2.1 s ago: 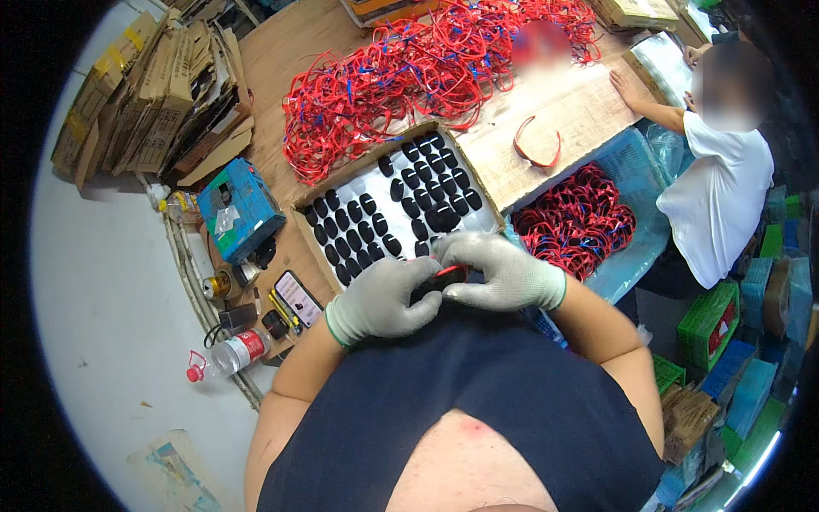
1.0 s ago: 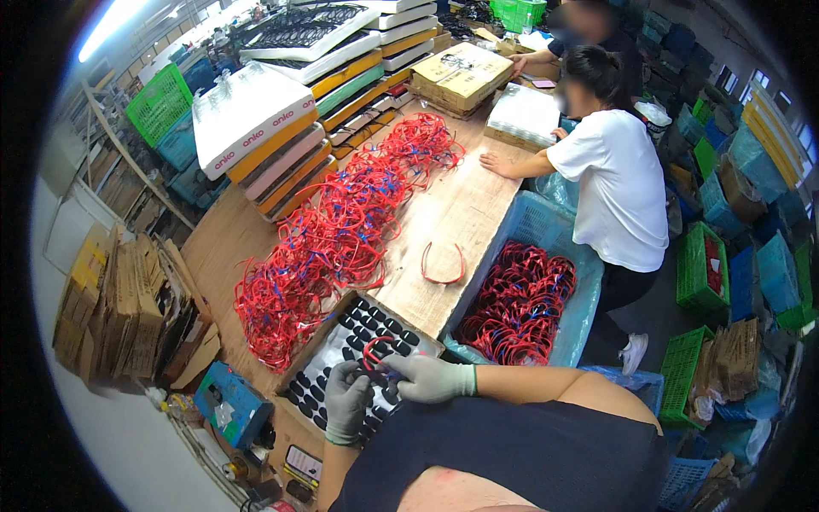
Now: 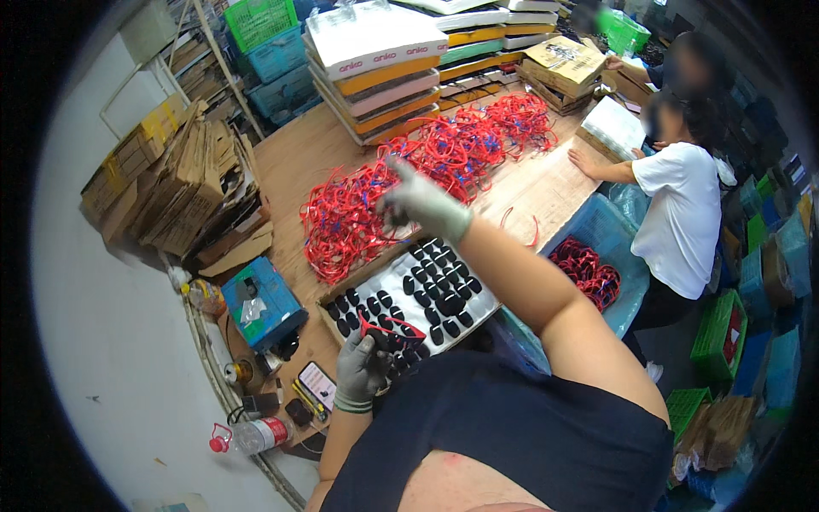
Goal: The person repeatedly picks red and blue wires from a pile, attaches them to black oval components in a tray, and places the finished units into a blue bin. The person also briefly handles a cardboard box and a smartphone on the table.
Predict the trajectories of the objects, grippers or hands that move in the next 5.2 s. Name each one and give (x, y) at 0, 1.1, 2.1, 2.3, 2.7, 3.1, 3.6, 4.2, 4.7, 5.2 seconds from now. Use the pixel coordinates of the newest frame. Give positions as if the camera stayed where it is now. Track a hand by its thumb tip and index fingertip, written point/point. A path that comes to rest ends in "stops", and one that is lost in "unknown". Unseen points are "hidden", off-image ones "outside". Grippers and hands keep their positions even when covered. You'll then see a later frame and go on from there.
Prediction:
red sunglasses frame: (389, 335) (395, 317) (414, 310) (406, 305) (392, 309) (397, 316) (401, 322) (405, 303) (401, 301) (400, 292)
black oval lens: (380, 340) (395, 326) (418, 320) (408, 314) (404, 320) (400, 325) (397, 329) (404, 310) (403, 308) (400, 301)
left hand: (369, 332)/(377, 332) (382, 318)/(392, 317) (403, 313)/(411, 310) (394, 310)/(403, 310) (380, 315)/(396, 316) (386, 322)/(397, 318) (388, 325)/(399, 321) (394, 311)/(400, 307) (392, 310)/(396, 307) (390, 304)/(393, 298)
right hand: (387, 201)/(390, 164) (411, 326)/(406, 330) (434, 320)/(429, 317) (427, 316)/(426, 316) (412, 324)/(415, 323) (423, 331)/(418, 327) (419, 308)/(415, 305) (418, 55)/(421, 66) (408, 42)/(405, 46) (416, 44)/(421, 42)

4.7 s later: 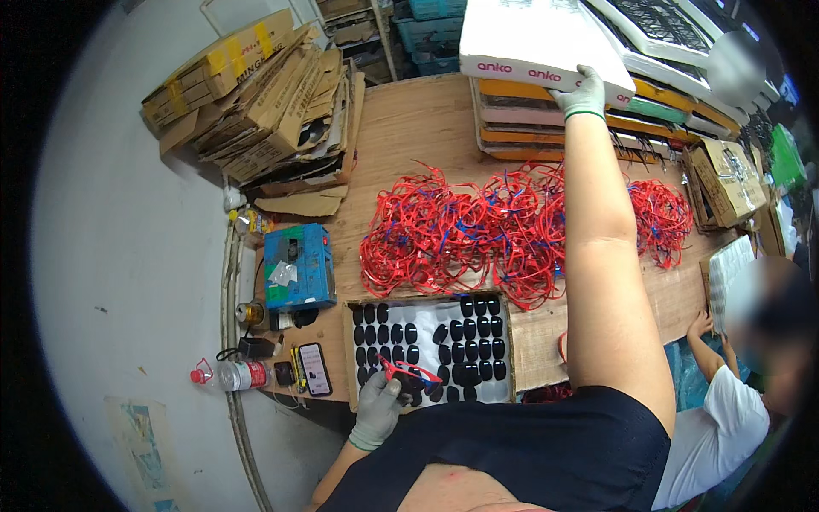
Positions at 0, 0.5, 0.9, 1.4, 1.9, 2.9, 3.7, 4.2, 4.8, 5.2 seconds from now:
red sunglasses frame: (409, 374) (412, 368) (413, 369) (408, 371) (426, 364) (456, 352) (426, 395) (417, 403) (435, 397) (440, 401)
black oval lens: (407, 381) (406, 376) (407, 379) (402, 380) (420, 372) (451, 360) (423, 402) (413, 407) (432, 401) (434, 405)
white anko cardboard tray: (537, 41) (547, 42) (555, 37) (567, 46) (661, 34) (685, 65) (711, 81) stops
left hand: (395, 379)/(402, 376) (395, 375)/(402, 369) (396, 375)/(403, 369) (393, 378)/(398, 372) (409, 368)/(414, 363) (441, 357)/(444, 350) (413, 394)/(426, 396) (403, 399)/(417, 403) (426, 399)/(431, 398) (424, 401)/(433, 400)
right hand: (577, 66)/(573, 65) (587, 78)/(594, 74) (598, 56)/(607, 77) (620, 79)/(623, 76) (717, 62)/(699, 45) (704, 79)/(701, 99) (428, 421)/(422, 404) (422, 428)/(417, 418) (440, 426)/(439, 415) (436, 430)/(443, 417)

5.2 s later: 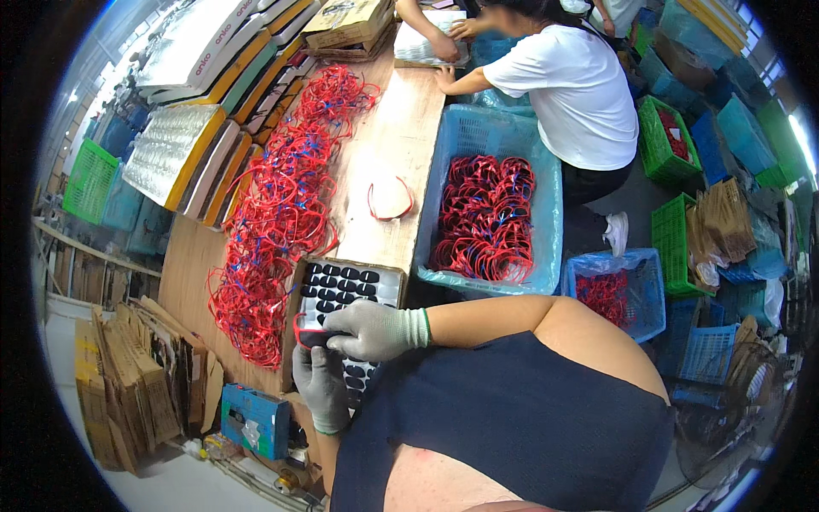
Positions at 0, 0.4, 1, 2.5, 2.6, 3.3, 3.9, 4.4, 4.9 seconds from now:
red sunglasses frame: (312, 333) (316, 342) (318, 370) (394, 237) (392, 237) (388, 225) (384, 224) stops
black oval lens: (315, 339) (314, 351) (322, 374) hidden hidden hidden hidden hidden hidden
red sunglasses frame: hidden hidden hidden hidden hidden hidden (275, 363) (265, 363) (313, 412)
left hand: (310, 346)/(320, 340) (315, 355)/(326, 354) (329, 385)/(326, 367) (354, 354)/(352, 348) (352, 356)/(350, 351) (281, 361)/(278, 356) (281, 364)/(280, 370) (273, 362)/(265, 371) (306, 409)/(299, 411)
right hand: (335, 347)/(331, 337) (334, 363)/(336, 353) (362, 388)/(327, 371) (398, 247)/(397, 245) (397, 246)/(397, 243) (395, 237)/(390, 225) (390, 235)/(386, 217) (388, 241)/(384, 231) (335, 316)/(327, 307)

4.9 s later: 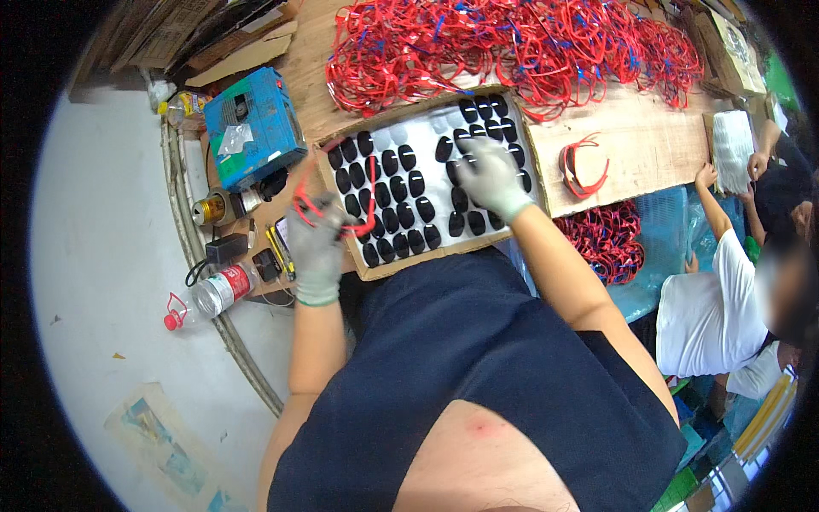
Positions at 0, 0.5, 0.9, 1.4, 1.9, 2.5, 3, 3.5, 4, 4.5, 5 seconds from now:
red sunglasses frame: (335, 215) (317, 235) (332, 217) (433, 202) (488, 202) (481, 216) (467, 232) (484, 242) (492, 237) (486, 227) (504, 281)
black oval lens: hidden hidden (395, 178) (500, 224) (498, 212) (478, 225) (476, 249) (478, 253) (480, 247) (477, 236) (503, 288)
left hand: (333, 208)/(319, 193) (325, 250)/(319, 219) (335, 234)/(343, 202) (426, 222)/(431, 213) (473, 222)/(473, 226) (458, 237)/(464, 237) (458, 260)/(454, 260) (458, 265)/(461, 262) (475, 266)/(484, 246) (472, 262)/(481, 238) (483, 243)/(480, 231)
right hand: (462, 161)/(466, 144) (365, 144)/(369, 133) (394, 192)/(398, 171) (489, 247)/(488, 211) (513, 213)/(505, 199) (498, 223)/(478, 231) (493, 239)/(474, 256) (504, 246)/(479, 258) (486, 270)/(472, 253) (484, 267)/(481, 245) (509, 299)/(504, 284)

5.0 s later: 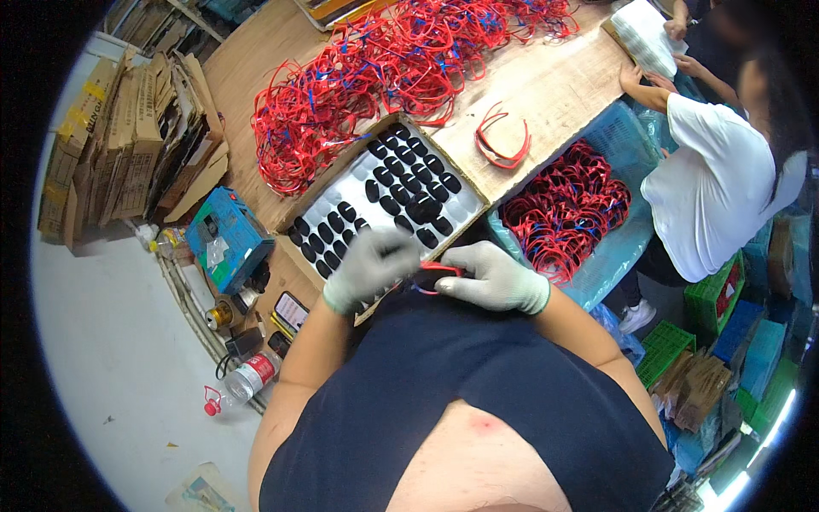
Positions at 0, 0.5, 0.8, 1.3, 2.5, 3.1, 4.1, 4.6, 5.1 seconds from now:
red sunglasses frame: (435, 274) (467, 203) (478, 194) (465, 205) (388, 230) (402, 234) (394, 228) (386, 243) (359, 267)
black oval lens: (438, 280) (471, 227) (480, 215) (475, 234) hidden hidden hidden hidden hidden
black oval lens: hidden hidden (359, 192) (358, 196) (386, 241) (403, 245) (394, 235) (379, 261) (361, 285)
left hand: (410, 252)/(409, 243) (377, 158)/(362, 159) (371, 189)/(354, 189) (366, 191)/(362, 190) (367, 232)/(382, 222) (392, 244)/(409, 236) (392, 249)/(400, 249) (382, 267)/(388, 269) (346, 285)/(372, 275)
right hand: (445, 287)/(440, 277) (480, 247)/(471, 208) (487, 239)/(484, 187) (469, 239)/(461, 205) (408, 260)/(401, 258) (427, 257)/(419, 264) (412, 262)/(417, 247) (400, 290)/(409, 277) (377, 304)/(382, 285)

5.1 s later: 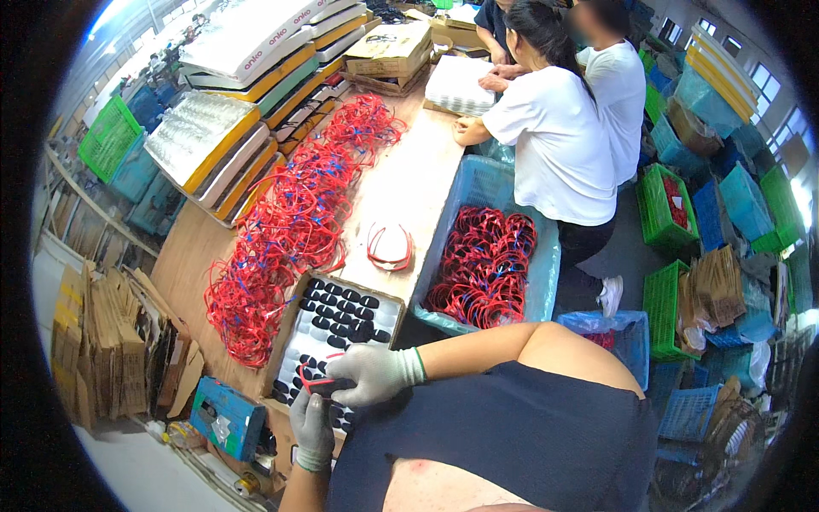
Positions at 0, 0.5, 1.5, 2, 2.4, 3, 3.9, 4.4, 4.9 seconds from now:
red sunglasses frame: (319, 379) (318, 391) (390, 261) stops
red sunglasses frame: hidden hidden hidden (270, 350) (242, 384) (291, 455) (325, 353) (333, 343) (329, 352)
left hand: (313, 391)/(330, 381) (304, 400)/(309, 364) (311, 374)/(312, 369) (270, 339)/(271, 351) (232, 383)/(240, 379) (298, 459)/(293, 449) (336, 370)/(334, 356) (341, 364)/(343, 366) (332, 371)/(341, 373)
right hand: (339, 396)/(339, 383) (338, 415)/(332, 400) (392, 281)/(391, 267) (393, 267)/(387, 245) (325, 371)/(319, 366) (288, 384)/(286, 377) (352, 360)/(334, 347) (340, 346)/(338, 356) (335, 347)/(338, 362)

